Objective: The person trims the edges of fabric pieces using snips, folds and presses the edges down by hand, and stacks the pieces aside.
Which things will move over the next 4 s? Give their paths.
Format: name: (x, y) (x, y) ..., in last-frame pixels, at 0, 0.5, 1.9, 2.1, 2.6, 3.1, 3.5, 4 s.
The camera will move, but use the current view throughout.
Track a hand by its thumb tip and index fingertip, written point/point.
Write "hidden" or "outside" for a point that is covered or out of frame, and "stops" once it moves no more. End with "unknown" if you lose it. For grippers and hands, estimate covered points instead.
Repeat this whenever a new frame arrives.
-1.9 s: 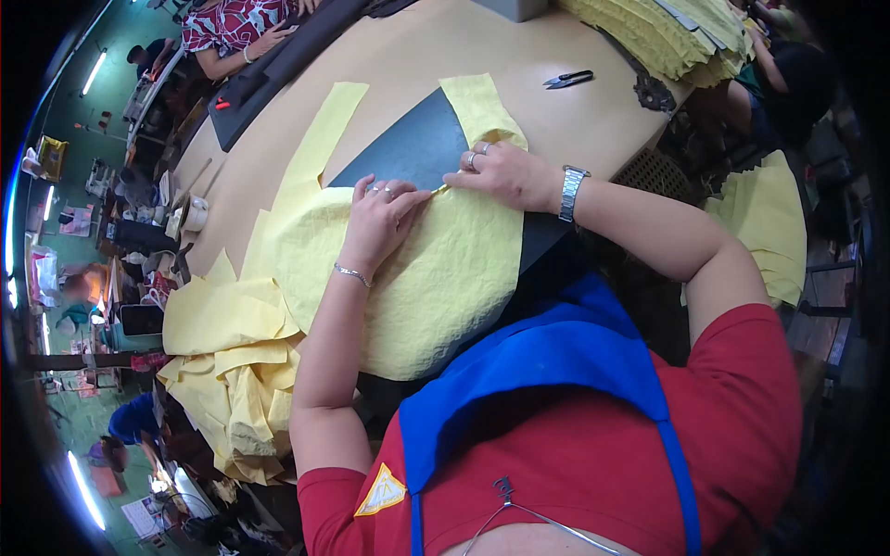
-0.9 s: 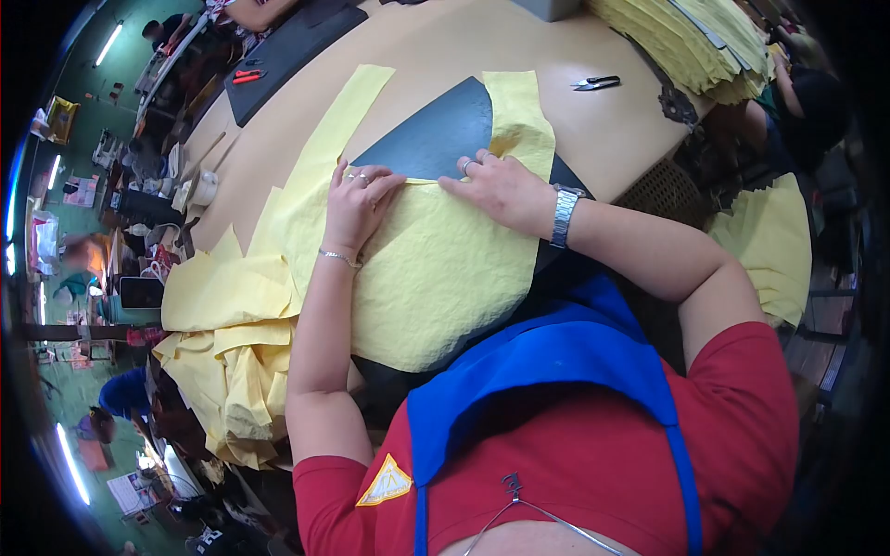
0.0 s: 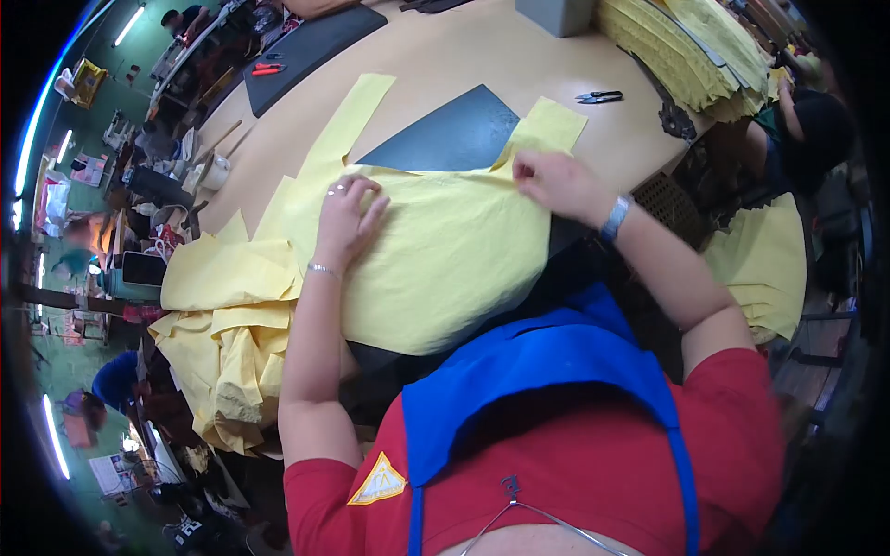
yellow fabric piece with curved cutout: (431, 243) (504, 232) (472, 257) (467, 261) (461, 268) (456, 275) (456, 274) (441, 268)
left hand: (387, 201)/(375, 191) (511, 265)/(475, 212) (421, 252)/(422, 243) (420, 251)/(420, 242) (394, 270)/(396, 264) (367, 276)/(373, 270) (363, 274)/(365, 270) (356, 294)/(339, 291)
right hand: (523, 182)/(522, 170) (478, 176)/(468, 162) (462, 245)/(455, 190) (446, 250)/(437, 208) (438, 280)/(414, 244) (431, 300)/(404, 256) (426, 308)/(388, 263) (446, 286)/(419, 229)

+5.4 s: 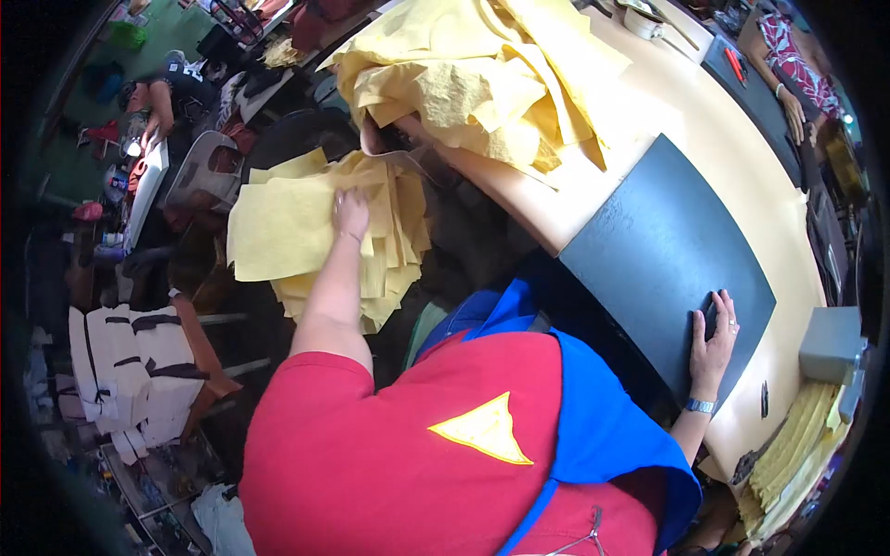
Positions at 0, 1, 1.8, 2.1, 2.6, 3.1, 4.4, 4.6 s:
yellow fabric piece with curved cutout: (295, 222) (352, 215) stops
yellow fabric piece with curved cutout: (487, 35) (652, 84) (754, 297) (750, 331) (719, 407) (749, 258) (645, 132) (667, 85)
left hand: (370, 193)/(350, 181) (694, 156)/(704, 151) (724, 322)/(769, 318) (737, 406)/(746, 399) (615, 363)/(625, 346) (716, 172)/(728, 120) outside unknown
right hand: (699, 313)/(716, 293) (720, 316)/(726, 297) (722, 383)/(724, 370) (728, 420)/(737, 404) (696, 522)/(726, 488) (842, 308)/(859, 296) (763, 409)/(761, 408) (764, 409)/(761, 408)

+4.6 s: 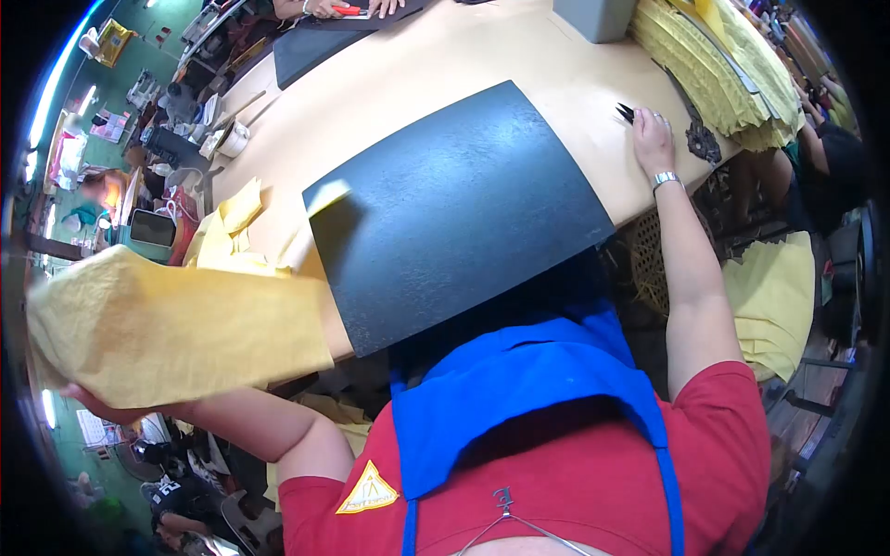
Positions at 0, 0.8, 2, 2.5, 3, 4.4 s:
yellow fabric piece with curved cutout: (181, 327) (351, 189) (415, 142) (406, 128) (384, 157) (379, 155)
black thread snips: (629, 114) (637, 108) hidden (402, 235) (425, 238) (399, 220)
left hand: (76, 381)/(59, 332) (263, 142)/(297, 116) (357, 209)/(353, 222) (374, 226)/(388, 222) (361, 258)/(352, 232) (356, 258)/(347, 233)
right hand: (637, 111)/(638, 112) (640, 103)/(642, 107) (522, 213)/(523, 198) (404, 245)/(412, 234) (433, 211)/(427, 232) (417, 198)/(412, 224)

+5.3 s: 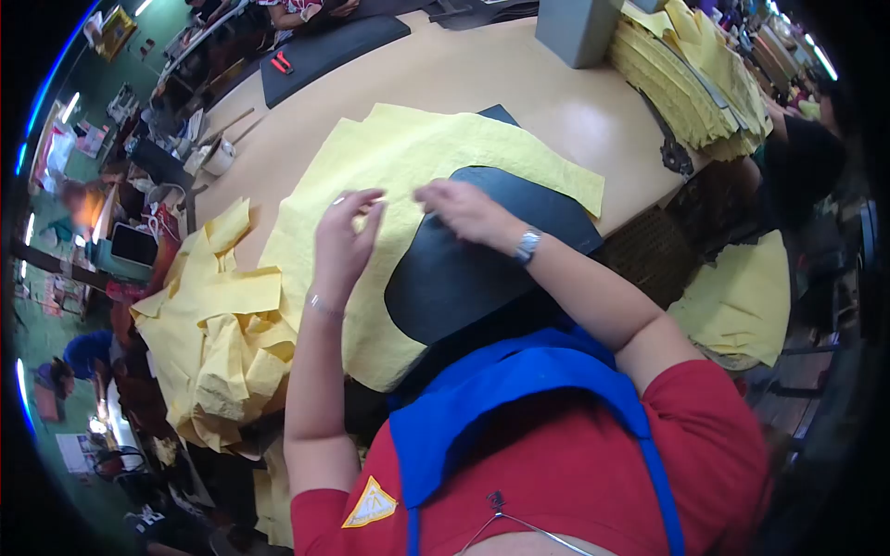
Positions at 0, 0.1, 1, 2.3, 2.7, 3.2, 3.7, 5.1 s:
yellow fabric piece with curved cutout: (369, 181) (356, 187) (354, 186) (353, 190) (356, 197) (376, 213) (418, 283) (434, 263)
black thread snips: (431, 203) (472, 182) (469, 176) (467, 179) (556, 122) (606, 137) stops
left hand: (380, 205)/(380, 195) (427, 197)/(421, 186) (426, 181)/(423, 183) (426, 182)/(423, 184) (410, 191)/(409, 185) (398, 153)/(343, 141) (440, 295)/(386, 251) (444, 210)/(452, 204)
right hand: (413, 193)/(422, 206) (466, 165)/(455, 187) (462, 160)/(450, 177) (460, 163)/(450, 181) (544, 123)/(548, 123) (467, 252)/(476, 188) (570, 150)/(561, 145) (510, 209)/(492, 200)

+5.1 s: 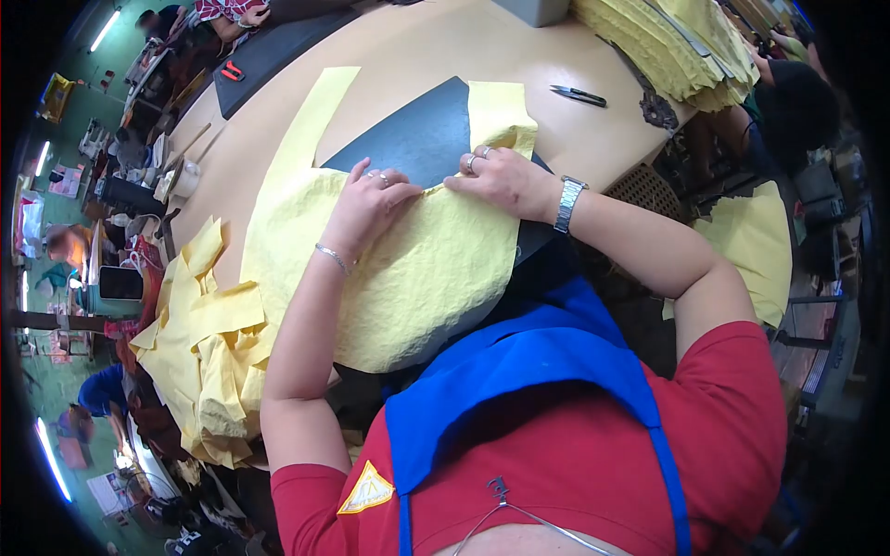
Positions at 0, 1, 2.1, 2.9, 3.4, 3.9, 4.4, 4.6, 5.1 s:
yellow fabric piece with curved cutout: (403, 257) (399, 264) (461, 223) (468, 238) (466, 246) (450, 256) (446, 269) (445, 272) (437, 271)
left hand: (407, 199)/(415, 192) (374, 189)/(381, 180) (455, 275)/(436, 215) (410, 221)/(409, 212) (405, 234)/(403, 223) (393, 260)/(393, 250) (373, 279)/(376, 272) (364, 284)/(369, 280) (343, 299)/(346, 295)
right hand: (477, 189)/(457, 182) (440, 200)/(408, 182) (459, 115)/(444, 100) (443, 229)/(423, 182) (431, 245)/(415, 202) (432, 247)/(415, 191) (421, 299)/(391, 250) (419, 307)/(386, 261) (416, 329)/(371, 276)

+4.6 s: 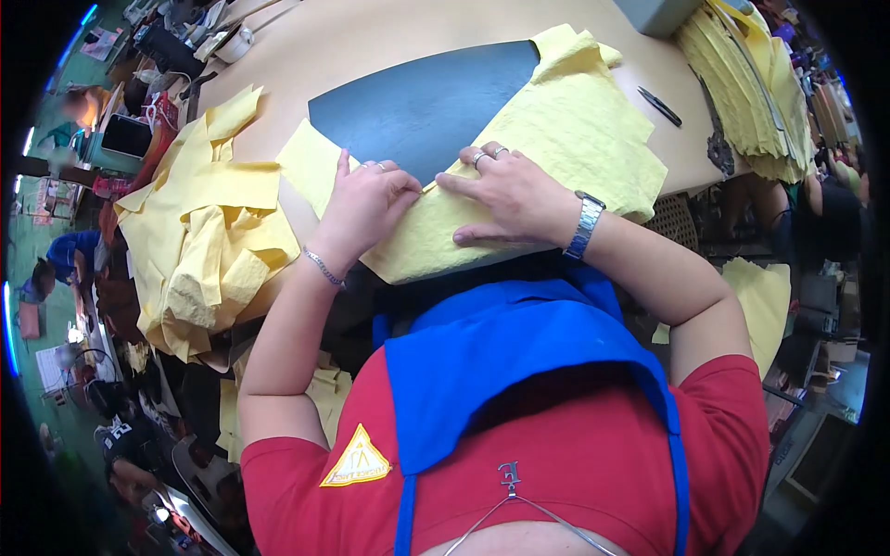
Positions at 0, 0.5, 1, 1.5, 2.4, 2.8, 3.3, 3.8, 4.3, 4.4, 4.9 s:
yellow fabric piece with curved cutout: (501, 208) (497, 204) (485, 200) (478, 200) (219, 537) (279, 427) (244, 422) stops
yellow fabric piece: hidden hidden hidden hidden hidden (164, 229) (164, 229) (170, 201) (135, 112) (231, 52) (422, 92)
left hand: (409, 193)/(413, 191) (377, 202)/(382, 199) (369, 195)/(373, 195) (358, 248)/(329, 256) (175, 552)/(177, 548) (271, 362)/(267, 364) (138, 254)/(139, 247) (206, 153)/(194, 151) (228, 19)/(224, 24) (379, 61)/(375, 53) (383, 159)/(385, 118)
right hand: (459, 235)/(441, 177) (452, 256)/(421, 187) (440, 266)/(417, 187) outside outside (522, 554)/(520, 511) (556, 160)/(559, 166) (554, 161)/(562, 166) (555, 160)/(558, 160) (559, 158)/(561, 152) (495, 205)/(510, 155)

